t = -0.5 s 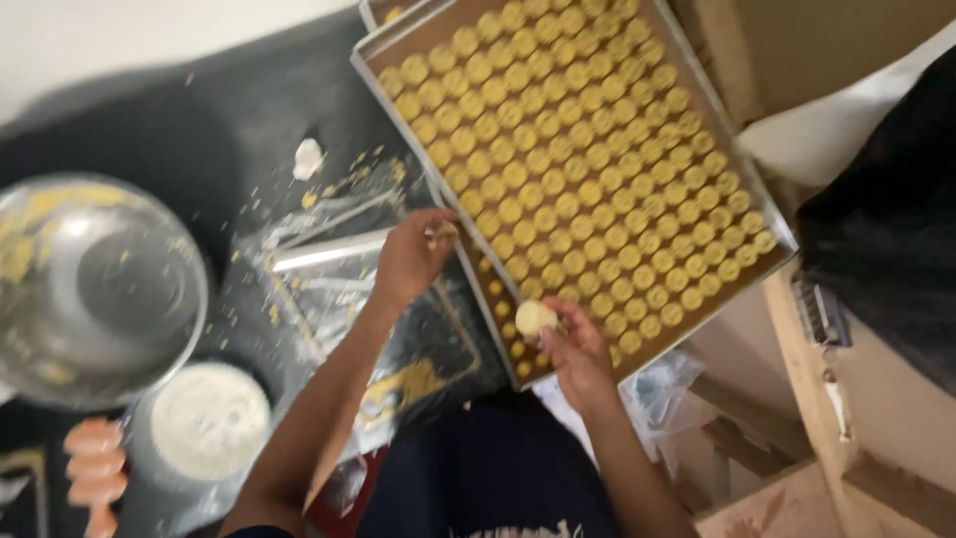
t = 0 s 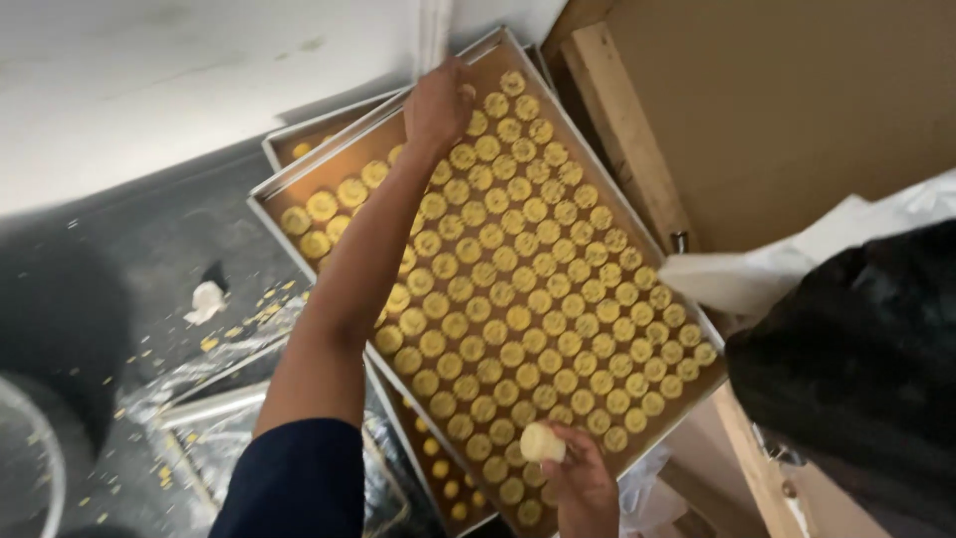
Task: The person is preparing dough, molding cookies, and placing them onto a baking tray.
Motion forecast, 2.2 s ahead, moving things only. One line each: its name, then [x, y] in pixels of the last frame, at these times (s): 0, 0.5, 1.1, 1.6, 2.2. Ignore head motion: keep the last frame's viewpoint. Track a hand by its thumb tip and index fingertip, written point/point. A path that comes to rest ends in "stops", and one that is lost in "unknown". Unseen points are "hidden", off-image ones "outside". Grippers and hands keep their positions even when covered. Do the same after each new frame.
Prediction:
round yellow molded cookie: [468, 94] [481, 83] [476, 80] [476, 66] [505, 96]
small cream cookie mold: [542, 442] [548, 427] [547, 421] [547, 429] [515, 451]
left hand: [463, 96]/[468, 72] [476, 93]/[475, 57] [464, 92]/[449, 93] [464, 78]/[451, 83] [463, 265]/[459, 242]
right hand: [545, 463]/[556, 431] [554, 445]/[563, 419] [552, 438]/[561, 411] [552, 446]/[561, 420] [541, 445]/[521, 426]

